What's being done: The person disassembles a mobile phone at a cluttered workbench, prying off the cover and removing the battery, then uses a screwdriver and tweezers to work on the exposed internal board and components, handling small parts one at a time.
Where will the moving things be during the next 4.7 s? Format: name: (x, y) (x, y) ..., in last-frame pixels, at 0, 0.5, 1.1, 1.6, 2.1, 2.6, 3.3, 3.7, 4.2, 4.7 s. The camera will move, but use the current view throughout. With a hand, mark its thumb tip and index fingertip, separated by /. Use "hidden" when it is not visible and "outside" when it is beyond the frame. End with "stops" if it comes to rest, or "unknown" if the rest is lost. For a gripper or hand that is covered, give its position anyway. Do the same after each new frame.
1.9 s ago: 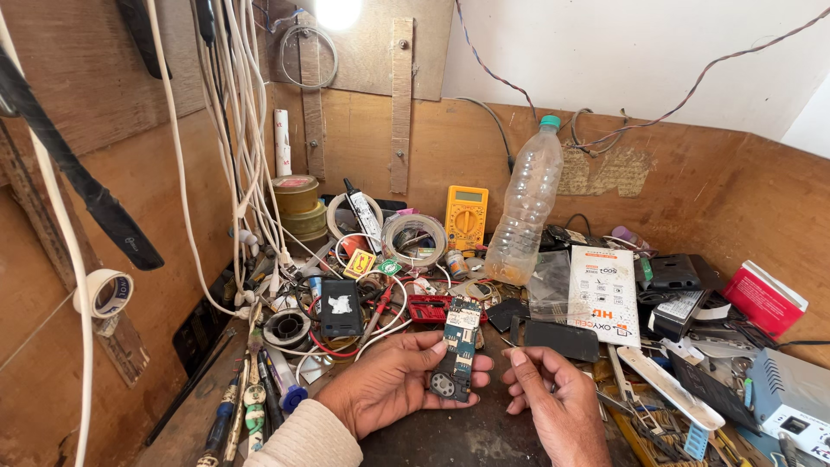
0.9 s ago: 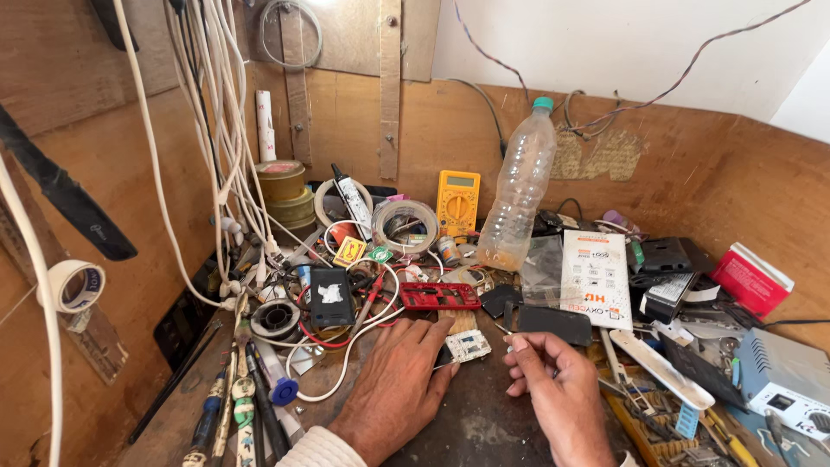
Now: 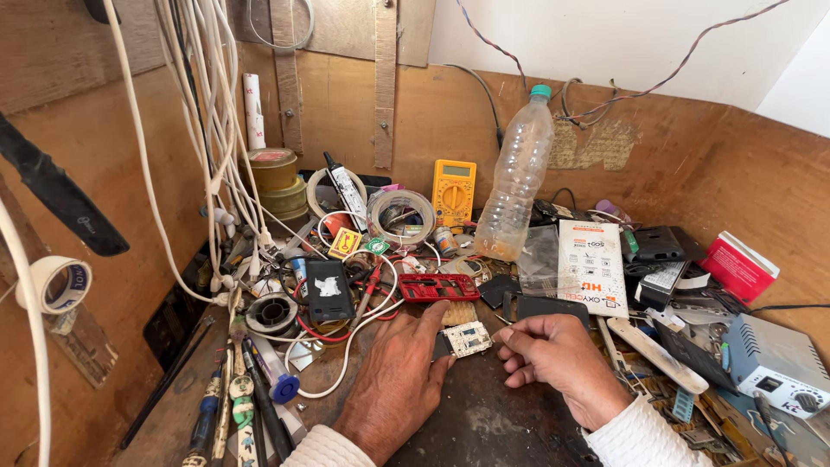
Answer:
phone circuit board: (460, 341) (460, 341) (461, 340) (459, 340) (456, 338) (453, 340) (451, 345) (453, 346) (455, 354) (454, 394)
left hand: (447, 364)/(440, 301) (446, 363)/(440, 304) (445, 364)/(442, 304) (445, 362)/(443, 303) (444, 360)/(440, 300) (439, 362)/(436, 303) (439, 368)/(432, 318) (437, 368)/(433, 322) (433, 376)/(430, 333) (438, 427)/(429, 360)
right hand: (506, 333)/(500, 344) (505, 335)/(500, 345) (506, 333)/(498, 345) (517, 327)/(505, 335) (641, 326)/(627, 334) (759, 356)/(729, 352) outside (583, 444)/(575, 441) (486, 418)/(488, 400) outside

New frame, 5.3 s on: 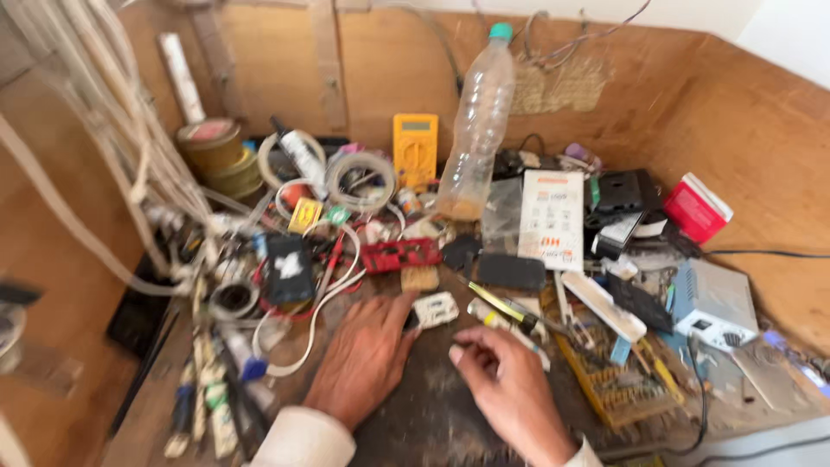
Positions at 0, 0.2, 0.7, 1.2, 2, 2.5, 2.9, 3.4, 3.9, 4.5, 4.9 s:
curved metal tweezers: (545, 320) (545, 320) (545, 320) (545, 320) (508, 296) (504, 288) (483, 306) (476, 306) (468, 305) stops
right hand: (455, 353)/(459, 342) (462, 351)/(465, 341) (502, 329)/(515, 318) (504, 331)/(517, 325) (527, 310)/(529, 309) (513, 305)/(518, 296) (488, 318)/(493, 315) (482, 317)/(483, 305) (469, 311)/(472, 298) (477, 321)/(477, 309) (478, 321)/(480, 307)

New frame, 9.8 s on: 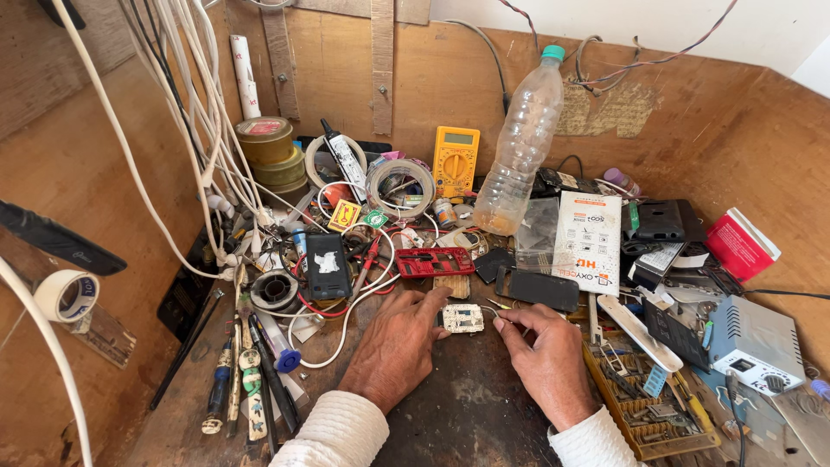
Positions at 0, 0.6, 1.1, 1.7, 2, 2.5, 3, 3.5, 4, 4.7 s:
curved metal tweezers: (497, 314) (495, 316) (496, 320) (497, 317) (499, 319) (499, 326) (499, 329) (498, 331) (498, 328) (490, 326)
right hand: (499, 326)/(502, 317) (498, 328)/(502, 317) (498, 332)/(499, 314) (498, 329)/(503, 316) (504, 336)/(506, 325) (502, 338)/(505, 328) (502, 342)/(505, 332) (501, 343)/(506, 333) (504, 343)/(507, 333) (494, 336)/(499, 333)

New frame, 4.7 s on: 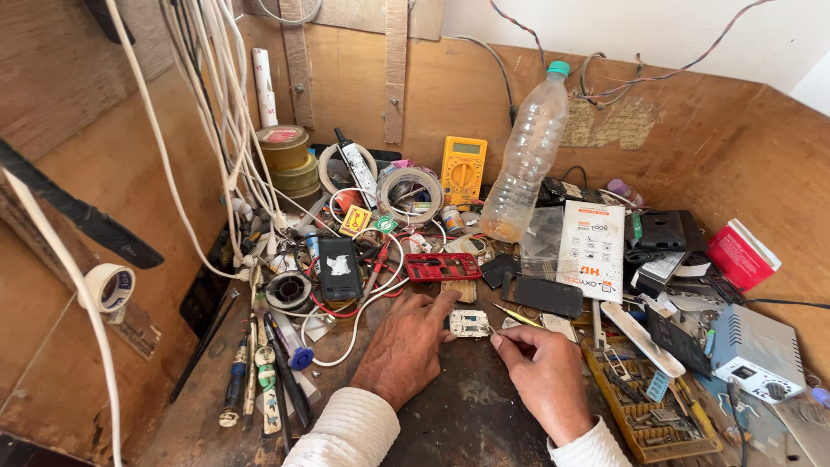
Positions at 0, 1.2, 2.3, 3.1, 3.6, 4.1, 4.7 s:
curved metal tweezers: (494, 332) (498, 332) (498, 333) (538, 330) (565, 328) stops
right hand: (498, 342)/(503, 339) (507, 348)/(513, 343) (504, 346)/(506, 340) (526, 312)/(523, 304) (506, 316)/(498, 324) stops

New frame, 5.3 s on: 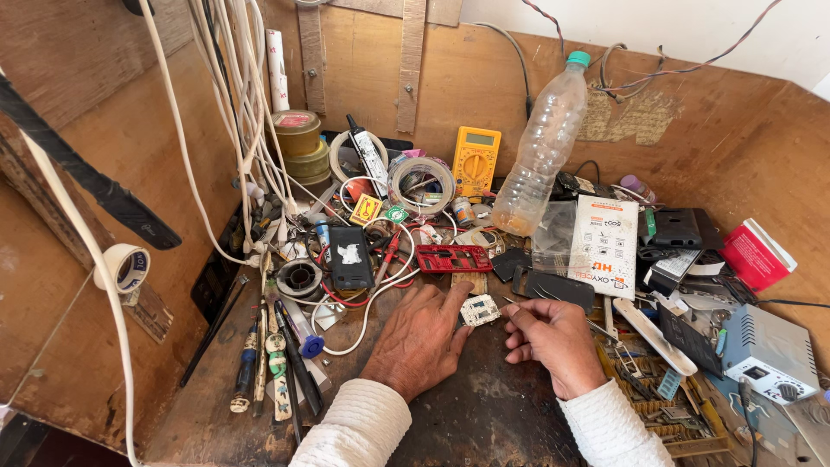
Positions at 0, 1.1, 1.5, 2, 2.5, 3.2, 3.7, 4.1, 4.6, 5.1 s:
left hand: (465, 332)/(463, 284) (463, 332)/(465, 282) (463, 334)/(465, 282) (464, 334)/(464, 283) (462, 334)/(464, 283) (464, 332)/(464, 283) (470, 336)/(466, 283) (466, 332)/(459, 268) stops
right hand: (509, 310)/(503, 314) (493, 303)/(506, 316) (495, 308)/(507, 319) (494, 310)/(504, 315) (490, 310)/(501, 294) (486, 308)/(501, 305) (486, 304)/(496, 310) (490, 300)/(500, 311) (491, 299)/(501, 309) (487, 305)/(496, 307)

